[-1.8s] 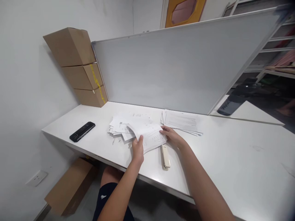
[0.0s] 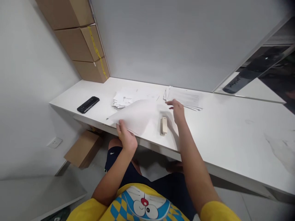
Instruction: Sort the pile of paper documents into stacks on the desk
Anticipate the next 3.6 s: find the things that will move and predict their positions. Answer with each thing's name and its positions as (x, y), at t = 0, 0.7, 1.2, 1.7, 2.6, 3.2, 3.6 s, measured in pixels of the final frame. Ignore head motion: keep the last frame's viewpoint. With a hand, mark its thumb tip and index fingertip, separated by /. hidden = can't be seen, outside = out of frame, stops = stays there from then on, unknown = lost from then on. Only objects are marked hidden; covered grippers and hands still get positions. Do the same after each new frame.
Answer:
set of white paper sheets: (136, 117) (197, 150) (178, 138) (172, 150) (194, 146) (189, 93) (186, 94)
left hand: (121, 121)/(121, 117) (160, 141)/(149, 124) (153, 138)/(149, 132) (145, 138)/(145, 133) (166, 131)/(170, 124) (167, 134)/(170, 118) (168, 135)/(170, 119)
right hand: (173, 103)/(167, 105) (211, 152)/(214, 155) (190, 150)/(190, 147) (192, 159)/(195, 151) (220, 155)/(223, 149) (198, 96)/(202, 96) (160, 98)/(163, 92)

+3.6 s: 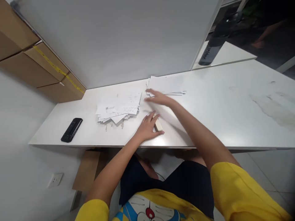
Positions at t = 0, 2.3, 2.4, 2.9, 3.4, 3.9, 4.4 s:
printed invoice sheet: hidden (178, 148) (173, 156) (169, 164) hidden hidden hidden
printed papers with black corner marks: hidden (123, 108) (123, 108) (143, 147) (162, 171) (166, 176) (170, 185)
left hand: (165, 133)/(161, 115) (118, 121)/(117, 117) (116, 121)/(118, 114) (132, 161)/(143, 153) (140, 177)/(142, 164) (163, 160)/(164, 156) (149, 153)/(150, 152)
right hand: (143, 99)/(143, 91) (198, 156)/(195, 156) (191, 161)/(187, 160) (179, 159)/(172, 157) (178, 162)/(174, 161) (174, 176)/(166, 175) (190, 186)/(172, 178)

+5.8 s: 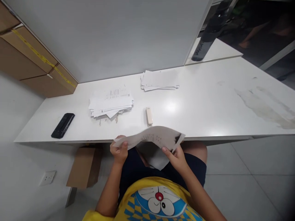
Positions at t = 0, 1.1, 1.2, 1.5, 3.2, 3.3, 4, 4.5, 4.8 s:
printed papers with black corner marks: (150, 137) (162, 141) (161, 142) (166, 131) (162, 80) stops
printed sheet with small black dots: hidden hidden hidden hidden (119, 97) (118, 99) (116, 100) (121, 101) (123, 102)
left hand: (125, 141)/(124, 139) (141, 137)/(135, 126) (141, 136)/(135, 126) (149, 131)/(152, 120) (118, 106)/(121, 104) (115, 107)/(118, 105) (129, 110)/(124, 105) (119, 108)/(122, 112) (121, 109)/(122, 112)
right hand: (162, 147)/(162, 139) (182, 137)/(181, 128) (181, 136)/(180, 127) (184, 129)/(184, 122) (177, 88)/(177, 82) (177, 90)/(176, 84) (174, 102)/(169, 100) stops

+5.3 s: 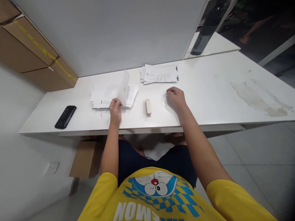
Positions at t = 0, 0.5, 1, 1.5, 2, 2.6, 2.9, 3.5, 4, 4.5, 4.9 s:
printed sheet with small black dots: (121, 90) (145, 130) (150, 132) (147, 133) (148, 133) (149, 133) (154, 133) (138, 138) (145, 144) (151, 149) (161, 159)
paper with dense grey print: hidden (120, 92) (120, 92) (120, 93) (120, 93) (120, 95) (119, 95) (154, 122) (153, 124) (152, 128) (156, 133)
left hand: (118, 99)/(121, 101) (160, 148)/(162, 145) (137, 109)/(133, 101) (134, 105)/(132, 98) (135, 102)/(131, 96) (129, 104)/(132, 100) (128, 104)/(129, 100) (164, 148)/(168, 137) (150, 140)/(153, 133) (139, 141)/(140, 140) (146, 148)/(145, 145)
right hand: (169, 91)/(166, 92) (161, 138)/(156, 131) (159, 135)/(159, 132) (153, 134)/(154, 131) (154, 132)/(155, 130) (157, 133)/(158, 130) (164, 137)/(165, 131) (173, 135)/(166, 130) (171, 134)/(170, 131) (171, 135)/(171, 129) (176, 138)/(177, 133)

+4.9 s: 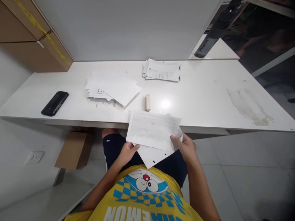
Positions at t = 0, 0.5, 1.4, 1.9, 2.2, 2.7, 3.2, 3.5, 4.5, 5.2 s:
printed sheet with small black dots: (154, 156) (138, 168) hidden hidden hidden hidden hidden hidden hidden hidden
paper with dense grey print: (153, 130) (144, 147) (145, 116) (151, 111) (160, 112) (166, 129) (170, 122) (171, 121) hidden (164, 69)
right hand: (171, 136)/(172, 132) (164, 143)/(163, 137) (165, 115)/(164, 113) (171, 110)/(170, 105) (173, 112)/(171, 109) (178, 126)/(176, 123) (181, 121)/(180, 120) (183, 119)/(182, 117) unknown

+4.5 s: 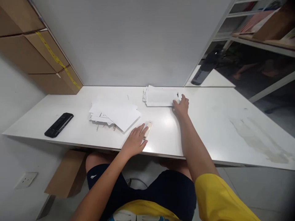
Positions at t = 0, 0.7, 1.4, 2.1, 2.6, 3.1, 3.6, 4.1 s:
blank white paper: (123, 115) (122, 115) (138, 114) (146, 103) (151, 100) (154, 98) (161, 81) (145, 114)
blank white paper: hidden hidden hidden (119, 105) (128, 110) (140, 111) (150, 96) (145, 116)
left hand: (146, 140)/(148, 127) (134, 131)/(134, 120) (129, 125)/(130, 115) (127, 118)/(127, 112) (123, 117)/(124, 113) (135, 122)/(144, 119) (134, 120)/(135, 107) (141, 121)/(131, 106)

